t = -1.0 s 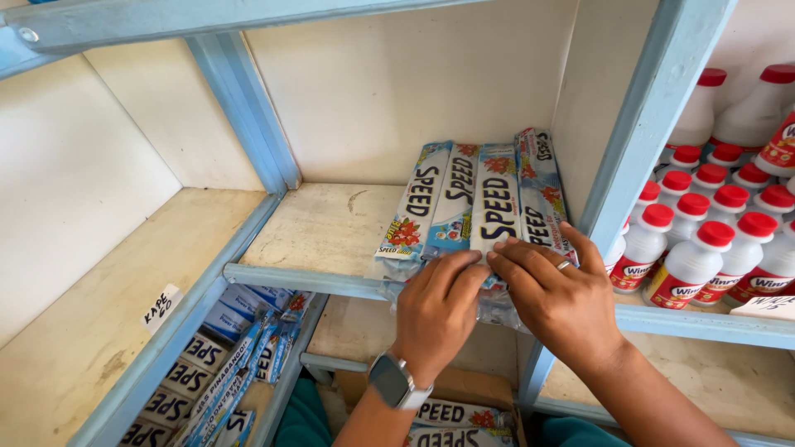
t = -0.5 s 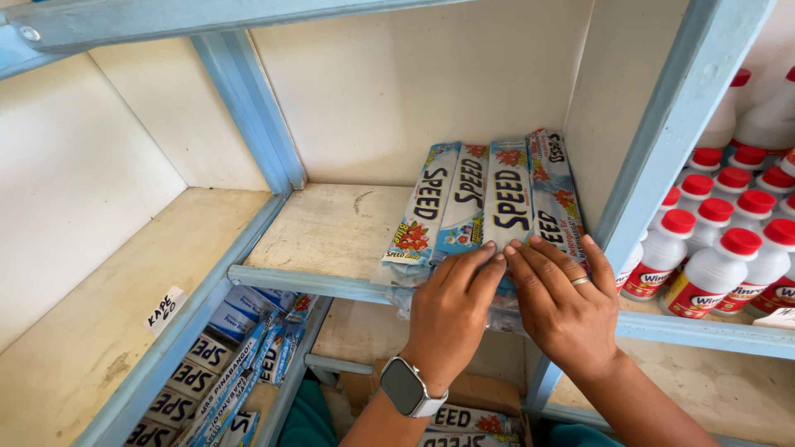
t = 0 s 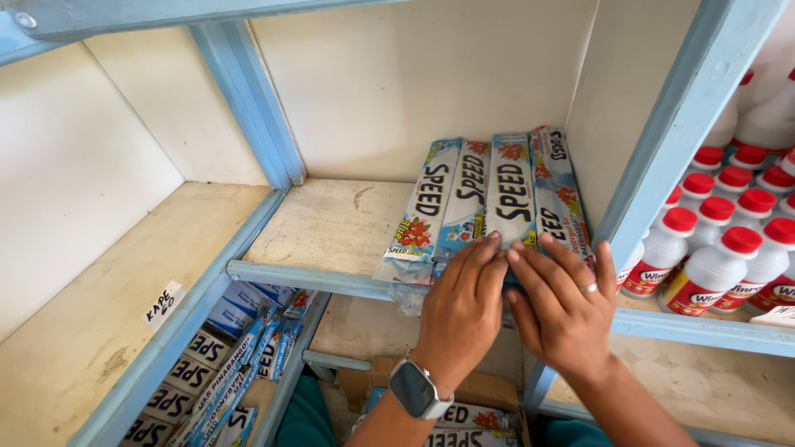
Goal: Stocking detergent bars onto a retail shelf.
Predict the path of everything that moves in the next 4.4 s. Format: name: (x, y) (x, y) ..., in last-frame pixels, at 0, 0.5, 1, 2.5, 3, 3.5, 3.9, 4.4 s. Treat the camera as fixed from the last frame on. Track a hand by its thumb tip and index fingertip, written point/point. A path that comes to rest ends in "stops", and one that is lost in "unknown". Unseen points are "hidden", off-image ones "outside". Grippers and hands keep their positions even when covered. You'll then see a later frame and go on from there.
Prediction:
SPEED detergent bars with red flowers: hidden hidden (434, 398) (423, 370) (393, 351) (398, 321) (447, 238) (456, 194)
left hand: (497, 280)/(501, 257) (444, 408)/(452, 394) outside/(433, 410) (387, 440)/(372, 414) unknown
right hand: (517, 285)/(515, 256) (463, 395)/(443, 368) (473, 424)/(460, 386) (445, 320)/(428, 285) (443, 266)/(419, 267) (446, 261)/(410, 262) (476, 295)/(448, 292) (455, 326)/(432, 324)

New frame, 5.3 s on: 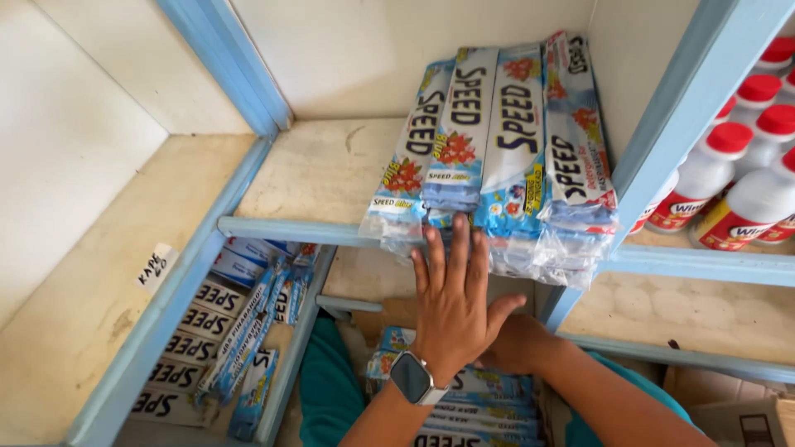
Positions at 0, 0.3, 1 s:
left hand: (515, 295)/(478, 235) (427, 344)/(429, 328) (405, 359)/(390, 350)
right hand: (482, 365)/(486, 345) (478, 371)/(465, 334) (473, 370)/(462, 334)

